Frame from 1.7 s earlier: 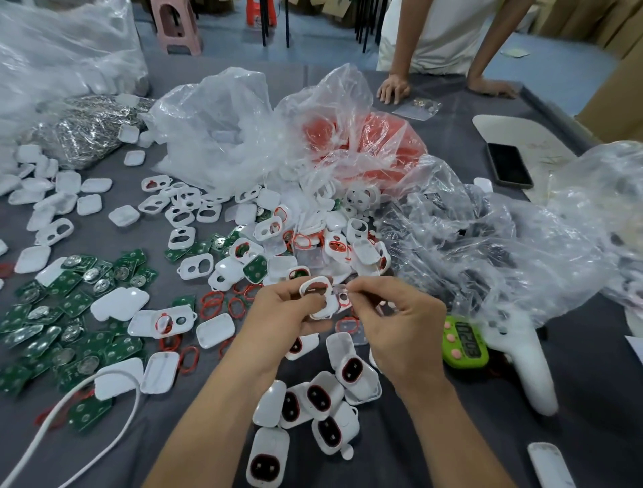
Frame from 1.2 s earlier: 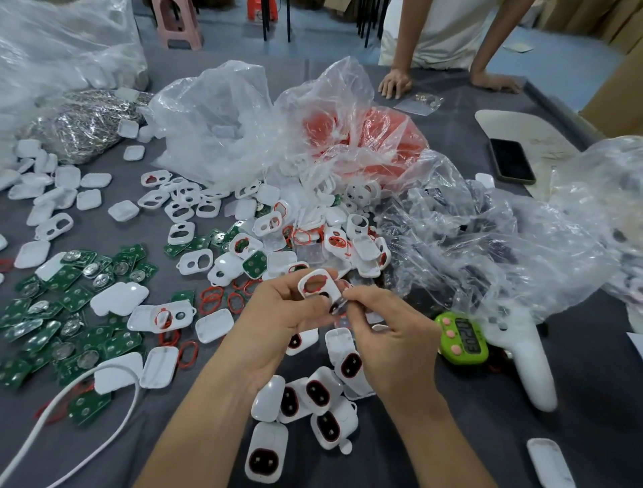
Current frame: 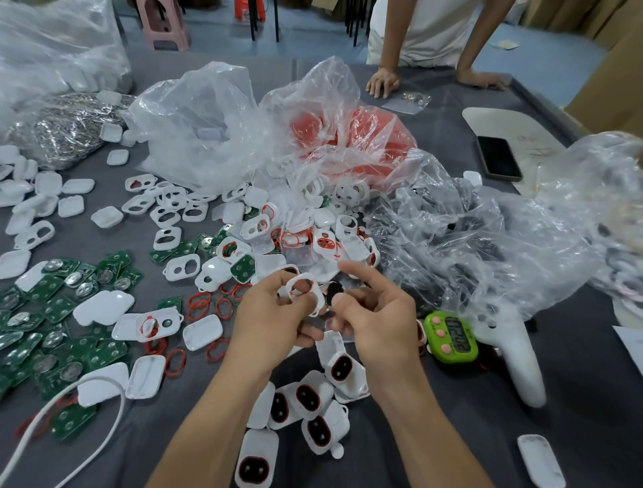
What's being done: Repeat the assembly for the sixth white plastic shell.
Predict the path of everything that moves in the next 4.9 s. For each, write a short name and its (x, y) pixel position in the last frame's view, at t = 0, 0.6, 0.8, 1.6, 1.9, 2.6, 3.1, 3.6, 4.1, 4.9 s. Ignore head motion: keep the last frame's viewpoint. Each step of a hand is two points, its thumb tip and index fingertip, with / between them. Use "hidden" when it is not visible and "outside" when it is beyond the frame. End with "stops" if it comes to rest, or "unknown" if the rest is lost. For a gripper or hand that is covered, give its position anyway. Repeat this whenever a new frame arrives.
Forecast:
white plastic shell with cutouts: (306, 294) (315, 292) (311, 294) (303, 281) (305, 285) (302, 275) (301, 268) (308, 272) (301, 275) (234, 243)
black oval lens: (334, 292) (315, 290) (309, 289) hidden hidden hidden hidden (316, 268) (305, 270) (231, 236)
left hand: (310, 300)/(310, 291) (315, 301)/(325, 281) (311, 297)/(324, 278) (300, 285)/(300, 264) (298, 287)/(307, 261) (302, 274)/(312, 261) (307, 281)/(313, 255) (318, 290)/(318, 253) (320, 283)/(316, 243) (221, 234)/(246, 223)
right hand: (336, 300)/(334, 271) (327, 282)/(317, 279) (318, 284)/(311, 284) (305, 277)/(303, 267) (307, 292)/(304, 289) (308, 275)/(306, 271) (307, 269)/(306, 261) (321, 261)/(314, 253) (307, 275)/(309, 253) (322, 265)/(315, 258)

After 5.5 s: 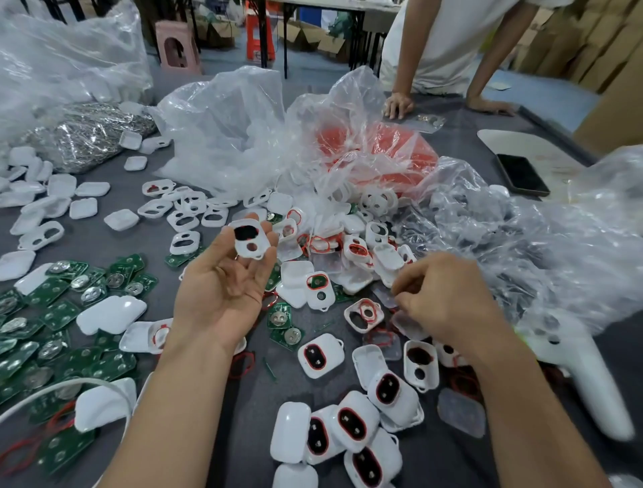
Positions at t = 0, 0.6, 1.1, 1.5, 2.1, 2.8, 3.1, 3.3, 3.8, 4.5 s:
white plastic shell with cutouts: (249, 239) (306, 259) (303, 259) (280, 249) (197, 238) (194, 231) (200, 231) (209, 228) (201, 226) (210, 226)
black oval lens: (246, 232) (304, 250) (301, 251) (279, 241) (194, 230) (191, 224) (197, 223) (206, 221) (196, 220) (206, 220)
clear plastic bag of black parts: (507, 247) (509, 250) (508, 260) (504, 253) (494, 251) stops
left hand: (237, 228)/(261, 220) (297, 246)/(319, 240) (292, 247)/(313, 242) (268, 236)/(293, 229) (184, 224)/(214, 216) (183, 217)/(210, 209) (189, 217)/(215, 209) (195, 216)/(222, 208) (186, 218)/(210, 208) (195, 217)/(219, 208)
right hand: (398, 297)/(392, 301) (495, 229)/(484, 229) (471, 252)/(452, 245) (474, 224)/(454, 211) (271, 313)/(261, 303) (242, 271)/(236, 260) (319, 204)/(310, 198) (272, 204)/(276, 217) (273, 199)/(270, 197) (255, 195)/(249, 197)

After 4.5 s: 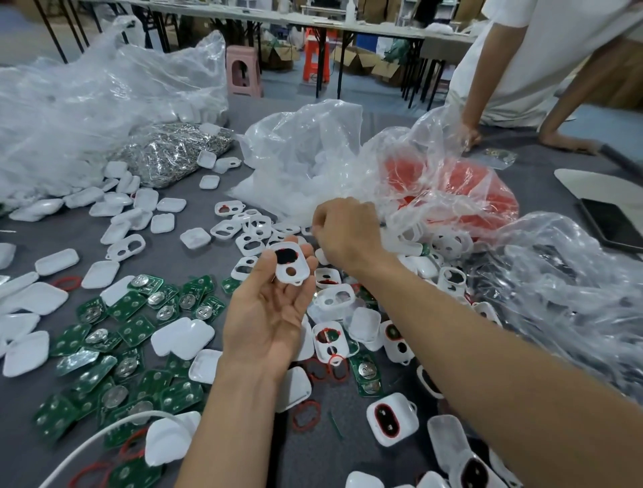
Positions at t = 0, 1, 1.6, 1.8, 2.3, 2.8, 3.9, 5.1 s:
white plastic shell with cutouts: (289, 263) (404, 309) (411, 310) (413, 310) (415, 310) (396, 315) (408, 307) (333, 271)
black oval lens: (286, 256) (395, 308) (404, 310) (406, 308) (408, 309) (388, 311) (401, 302) (327, 268)
left hand: (277, 252)/(300, 245) (406, 339)/(406, 295) (414, 343)/(405, 297) (418, 342)/(413, 296) (418, 337)/(418, 296) (401, 321)/(409, 293) (409, 329)/(417, 284) (317, 266)/(343, 253)
right hand: (325, 227)/(318, 228) (414, 309)/(420, 314) (419, 296)/(428, 317) (421, 297)/(433, 310) (423, 301)/(422, 312) (409, 312)/(406, 320) (413, 304)/(413, 311) (392, 269)/(388, 273)

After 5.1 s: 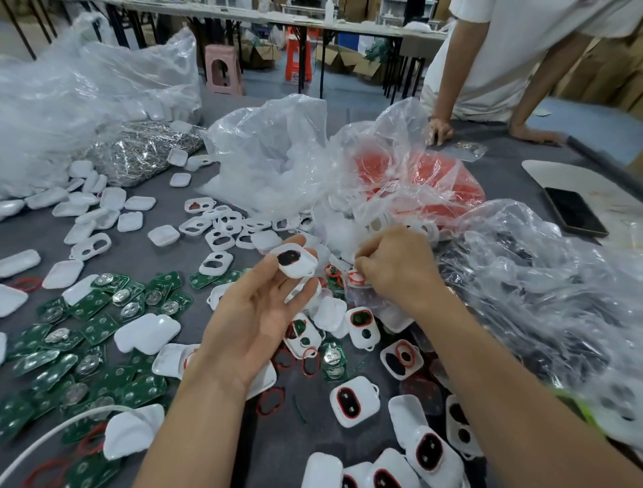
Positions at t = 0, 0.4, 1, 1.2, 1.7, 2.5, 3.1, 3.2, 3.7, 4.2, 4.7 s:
white plastic shell with cutouts: (294, 261) (305, 266) (351, 287) (359, 293) (359, 297) (352, 302) (344, 273) (323, 265) (310, 263) (349, 302) (354, 313)
black oval lens: (288, 258) (299, 261) (343, 286) (351, 292) (352, 294) (342, 298) (337, 266) (318, 259) (305, 256) (349, 291) (354, 301)
translucent silicone pad: hidden (395, 263) (365, 282) (359, 293) (359, 296) (352, 302) (344, 273) (323, 265) (310, 263) (349, 301) (354, 311)
green circuit board with coin cell: (333, 356) (333, 356) (333, 356) (333, 356) (333, 356) (333, 356) (333, 356) (333, 356) (333, 352) (398, 274) (383, 285)
left hand: (277, 256)/(305, 243) (284, 258)/(312, 244) (351, 312)/(355, 269) (357, 320)/(363, 276) (355, 318)/(365, 273) (343, 293)/(356, 279) (336, 272)/(349, 249) (316, 265)/(333, 242) (299, 259)/(318, 240) (342, 289)/(366, 276) (350, 302)/(375, 292)
right hand: (358, 258)/(354, 262) (393, 262)/(394, 256) (371, 280)/(382, 281) (359, 291)/(372, 289) (363, 290)/(369, 297) (350, 293)/(363, 303) (367, 270)/(364, 293) (383, 275)/(387, 289) (333, 358)/(323, 345) (380, 294)/(402, 272) (365, 298)/(375, 278)

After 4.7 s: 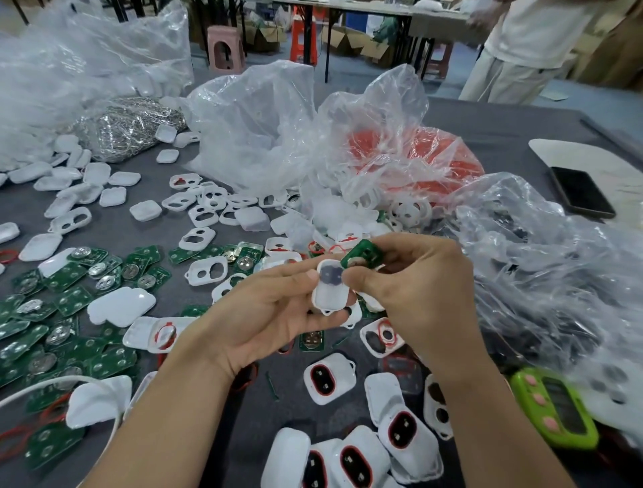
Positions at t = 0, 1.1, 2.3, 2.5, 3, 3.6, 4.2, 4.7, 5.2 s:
white plastic shell with cutouts: (331, 287) (330, 285) (326, 278) (327, 279) (328, 279) (326, 275) stops
green circuit board with coin cell: (362, 258) (330, 281) (335, 264) (329, 273) (332, 275) (327, 271) stops
left hand: (325, 274)/(354, 266) (326, 265)/(354, 262) (319, 264)/(346, 261) (324, 264)/(352, 259) (324, 264)/(351, 257) (320, 260)/(346, 251) (323, 262)/(346, 249) (324, 264)/(347, 249) (319, 259)/(345, 248)
right hand: (342, 271)/(353, 250) (333, 270)/(339, 261) (333, 280)/(336, 264) (327, 282)/(330, 273) (328, 283)/(332, 276) (324, 285)/(326, 269) (327, 282)/(328, 260) (326, 285)/(329, 269) (327, 280)/(330, 266)

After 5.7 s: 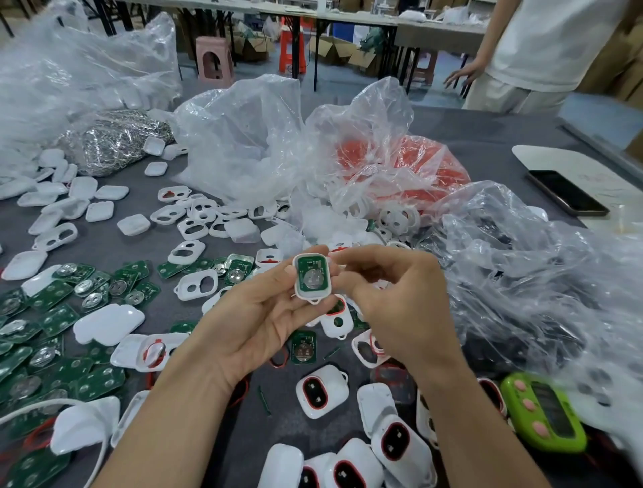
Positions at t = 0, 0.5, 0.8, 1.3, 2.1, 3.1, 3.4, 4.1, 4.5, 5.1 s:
white plastic shell with cutouts: (312, 278) (272, 253) (273, 253) (269, 251) (306, 273) (317, 273) stops
green circuit board with coin cell: (312, 275) (272, 250) (273, 250) (269, 249) (307, 271) (316, 270) stops
translucent silicone cover: hidden hidden hidden (310, 291) (340, 275) (334, 264) (357, 251) (361, 285) (352, 287) (351, 289)
left hand: (302, 268)/(329, 254) (261, 248)/(287, 229) (261, 248)/(286, 231) (256, 246)/(280, 229) (306, 266)/(322, 245) (318, 279)/(328, 247) stops
right hand: (340, 274)/(334, 260) (333, 302)/(330, 279) (340, 311)/(336, 298) (316, 291)/(307, 288) (351, 260)/(346, 253) (329, 276)/(333, 251) (348, 258)/(358, 237) (320, 287)/(327, 270) stops

